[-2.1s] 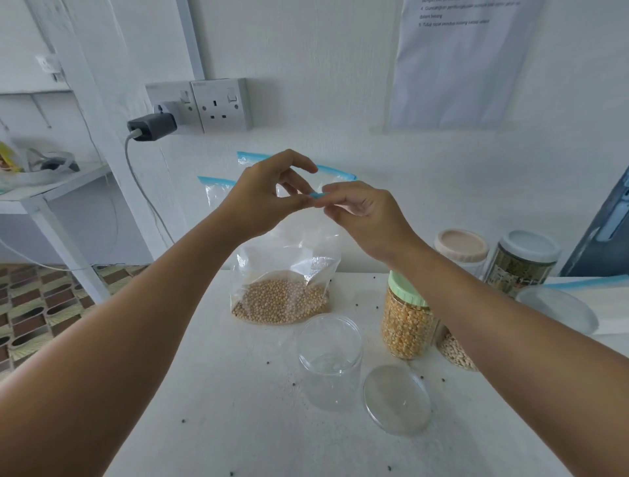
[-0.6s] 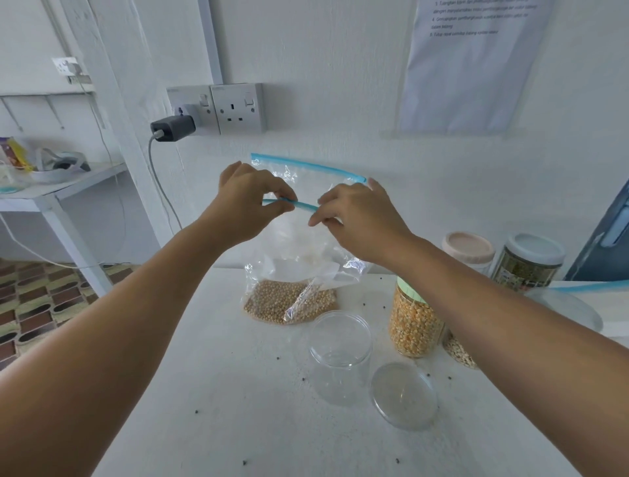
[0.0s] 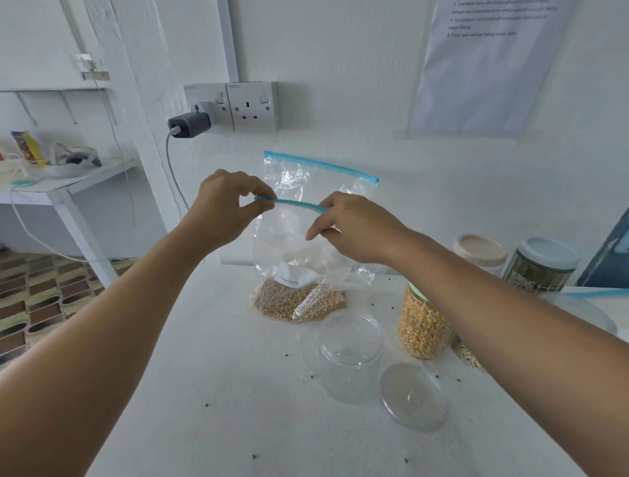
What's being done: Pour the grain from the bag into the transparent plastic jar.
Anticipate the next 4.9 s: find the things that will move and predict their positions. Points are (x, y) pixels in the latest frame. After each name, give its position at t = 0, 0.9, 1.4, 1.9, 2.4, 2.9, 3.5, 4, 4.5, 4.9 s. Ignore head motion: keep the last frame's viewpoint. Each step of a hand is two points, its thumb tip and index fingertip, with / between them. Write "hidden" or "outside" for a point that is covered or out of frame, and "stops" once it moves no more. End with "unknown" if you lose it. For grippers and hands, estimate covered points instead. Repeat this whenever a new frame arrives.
clear zip bag of grain with blue seal: (303, 260) (293, 234) (276, 226) (264, 238) (254, 259) (253, 279) (255, 284) (264, 278) (275, 284) (277, 278)
left hand: (269, 199)/(272, 193) (275, 289)/(281, 287) (246, 262)/(262, 271) (198, 269)/(212, 264) (176, 262)/(177, 274) (164, 243)/(160, 259) (174, 224)/(161, 245) (189, 209)/(177, 225) (220, 210)/(214, 219) (213, 209)/(209, 215)
right hand: (322, 226)/(305, 236) (301, 155)/(277, 154) (292, 135)/(265, 130) (304, 166)/(277, 160) (321, 216)/(304, 203) (337, 245)/(325, 229) (345, 259)/(336, 246) (340, 293)/(337, 268) (346, 295)/(335, 297) (351, 284)/(340, 276)

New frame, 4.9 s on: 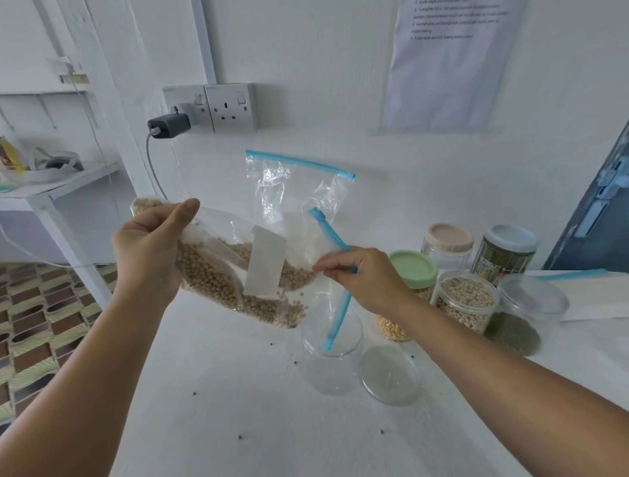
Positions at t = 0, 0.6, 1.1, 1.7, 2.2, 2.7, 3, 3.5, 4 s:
clear zip bag of grain with blue seal: (255, 268) (248, 261) (242, 256) (240, 252) (247, 255) (247, 252) (245, 247) (242, 242) (249, 239)
left hand: (193, 204)/(189, 210) (179, 212)/(172, 215) (170, 197)/(161, 205) (170, 174)/(160, 182) (183, 179)/(174, 186) (181, 173)/(172, 179) (176, 164)/(166, 173) (174, 157)/(161, 164) (184, 153)/(172, 159)
right hand: (327, 272)/(316, 265) (328, 255)/(314, 249) (319, 254)/(310, 247) (320, 265)/(308, 253) (323, 270)/(313, 259) (322, 266)/(313, 255) (320, 262)/(310, 251) (316, 258)/(304, 245) (320, 260)/(311, 247)

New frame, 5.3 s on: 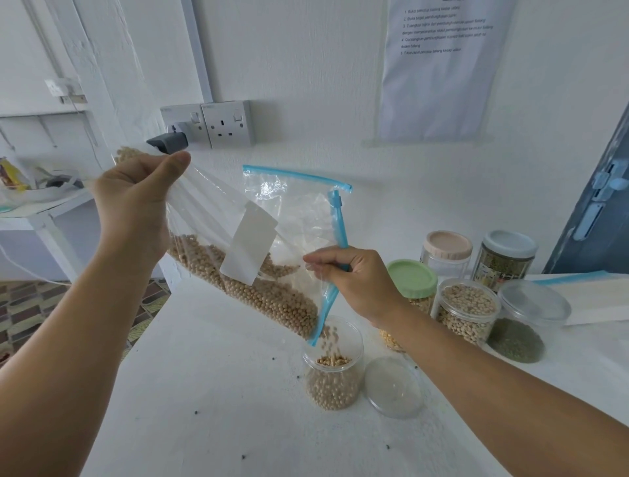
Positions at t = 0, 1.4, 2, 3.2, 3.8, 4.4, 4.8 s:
clear zip bag of grain with blue seal: (248, 246) (252, 246) (255, 247) (259, 246) (260, 244) stops
left hand: (186, 157)/(176, 164) (192, 157)/(180, 164) (196, 157)/(186, 162) (205, 152)/(193, 159) (205, 150)/(194, 159) (205, 150)/(195, 156) (206, 145)/(194, 152)

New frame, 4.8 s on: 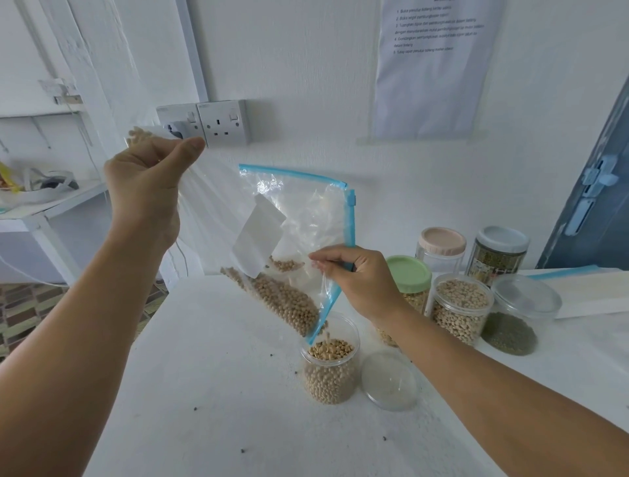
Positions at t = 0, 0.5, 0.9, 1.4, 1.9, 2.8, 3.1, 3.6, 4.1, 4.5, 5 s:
clear zip bag of grain with blue seal: (258, 238) (260, 237) (263, 238) (264, 238) (268, 238) (272, 239) (276, 238) (283, 237) (284, 235) (293, 229) (286, 230)
left hand: (202, 143)/(191, 150) (207, 141)/(197, 147) (209, 143)/(199, 149) (210, 147)/(202, 151) (216, 152)/(205, 151) (233, 165)/(224, 148) (236, 162)/(226, 145) (252, 169)/(247, 147) (252, 155)/(248, 139) (264, 144)/(262, 128) (250, 146)/(248, 130)
right hand: (320, 265)/(313, 256) (321, 266)/(313, 257) (322, 267)/(314, 258) (324, 268)/(316, 259) (325, 269)/(318, 260) (326, 273)/(318, 264) (327, 274)/(319, 267) (333, 275)/(326, 267) (328, 280)/(324, 271) (340, 280)/(340, 272) (333, 282)/(334, 272)

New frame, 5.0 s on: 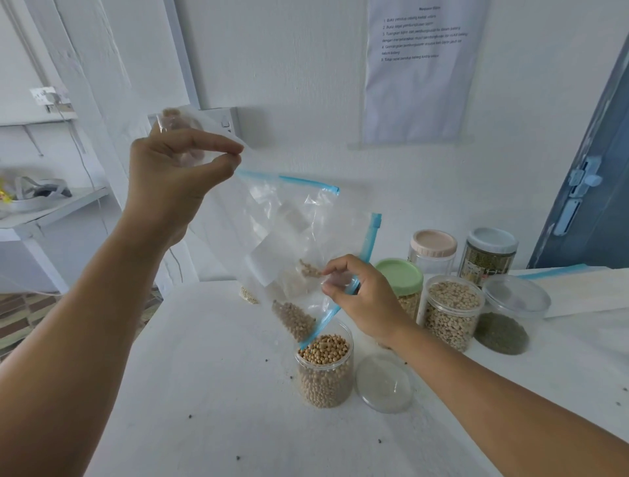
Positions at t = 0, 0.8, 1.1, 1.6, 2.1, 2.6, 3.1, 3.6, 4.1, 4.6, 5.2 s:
clear zip bag of grain with blue seal: (277, 236) (284, 235) (282, 236) (287, 235) (282, 240) (282, 237) (290, 228) (285, 229) (288, 238) (280, 236) (280, 238)
left hand: (240, 154)/(236, 139) (252, 150)/(252, 134) (255, 149)/(253, 133) (249, 154)/(247, 140) (241, 165)/(240, 151) (249, 158)/(248, 143) (265, 147)/(266, 133) (242, 147)/(241, 133) (261, 154)/(262, 139) (234, 153)/(233, 140) (230, 160)/(229, 146)
right hand: (325, 286)/(326, 276) (332, 287)/(329, 289) (333, 292)/(327, 297) (346, 290)/(332, 297) (332, 281)/(326, 279) (319, 304)/(320, 291) (340, 300)/(331, 307) (336, 293)/(333, 294) (339, 303)/(333, 304) (341, 275)/(331, 265) (341, 271)/(330, 263)

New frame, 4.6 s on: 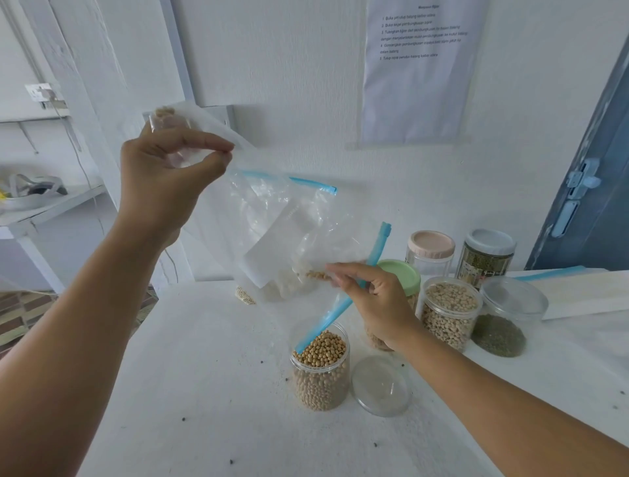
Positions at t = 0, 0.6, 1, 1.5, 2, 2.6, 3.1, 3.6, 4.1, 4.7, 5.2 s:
clear zip bag of grain with blue seal: (275, 236) (275, 238) (273, 242) (271, 247) (269, 247) (266, 242) (267, 247) (273, 246) (284, 234) (294, 227) (299, 245)
left hand: (228, 151)/(227, 138) (224, 158)/(223, 145) (222, 160)/(222, 148) (223, 170)/(221, 158) (216, 185)/(222, 175) (195, 179)/(209, 165) (201, 185)/(219, 173) (214, 183)/(230, 168) (222, 168)/(235, 157) (239, 156)/(250, 147) (240, 180)/(273, 174)
right hand: (338, 276)/(327, 266) (338, 272)/(327, 264) (331, 274)/(327, 270) (335, 280)/(325, 270) (327, 279)/(318, 269) (335, 271)/(328, 259) (326, 282)/(318, 262) (324, 293)/(320, 276) (332, 289)/(333, 261) (346, 278)/(345, 255) (340, 300)/(342, 270)

